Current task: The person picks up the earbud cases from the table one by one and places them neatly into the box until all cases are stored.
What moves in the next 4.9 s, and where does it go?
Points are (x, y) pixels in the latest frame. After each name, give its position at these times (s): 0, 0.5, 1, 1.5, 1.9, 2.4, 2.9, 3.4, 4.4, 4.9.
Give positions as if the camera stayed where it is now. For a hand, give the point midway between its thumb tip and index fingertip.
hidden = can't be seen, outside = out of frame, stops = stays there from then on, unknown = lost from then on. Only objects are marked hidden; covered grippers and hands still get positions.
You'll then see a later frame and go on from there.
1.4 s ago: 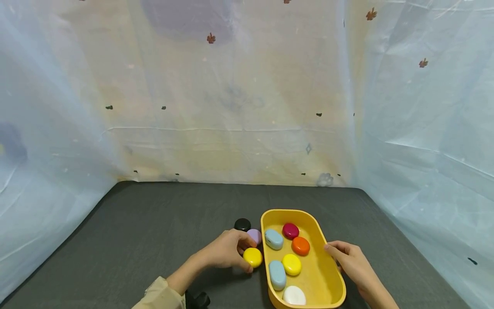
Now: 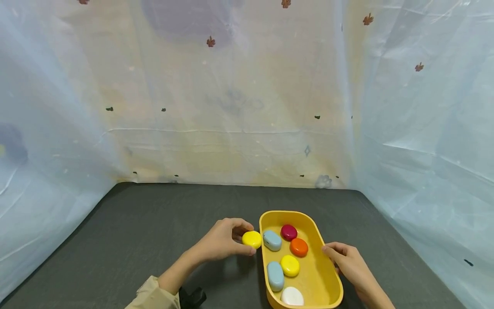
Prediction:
round yellow earbud case: (252, 239) (273, 228) (286, 234) (292, 238) (301, 260) (310, 267) stops
left hand: (252, 242) (273, 230) (287, 235) (293, 241) (298, 241) (275, 218) (249, 214) (239, 217) (237, 223) (237, 227)

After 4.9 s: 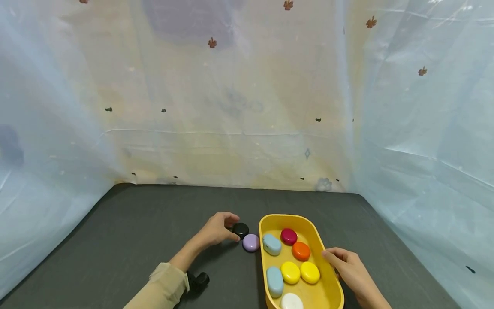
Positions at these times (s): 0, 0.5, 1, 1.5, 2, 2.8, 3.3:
round black earbud case: (241, 230) (240, 231) (240, 234) (239, 234) (242, 224) (249, 221) (255, 223)
left hand: (236, 231) (236, 233) (238, 237) (238, 236) (241, 225) (249, 223) (254, 225)

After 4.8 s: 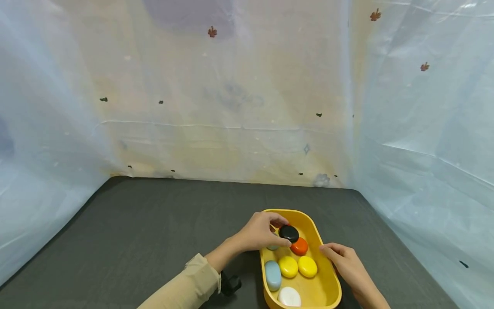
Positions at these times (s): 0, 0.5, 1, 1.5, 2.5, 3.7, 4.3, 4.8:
round black earbud case: (289, 233) (284, 244) (283, 248) stops
left hand: (288, 236) (286, 236) (274, 220) (251, 215) (248, 231) (249, 244) (250, 246) (248, 239)

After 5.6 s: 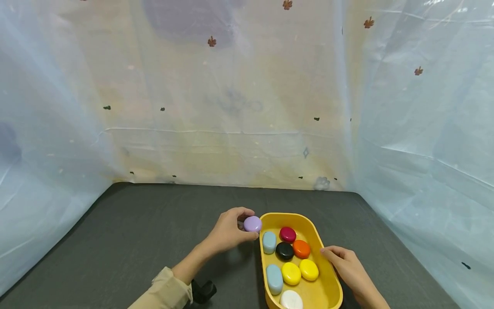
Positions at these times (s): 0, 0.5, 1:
round purple earbud case: (252, 224) (261, 228) (282, 247)
left hand: (253, 226) (262, 230) (284, 249)

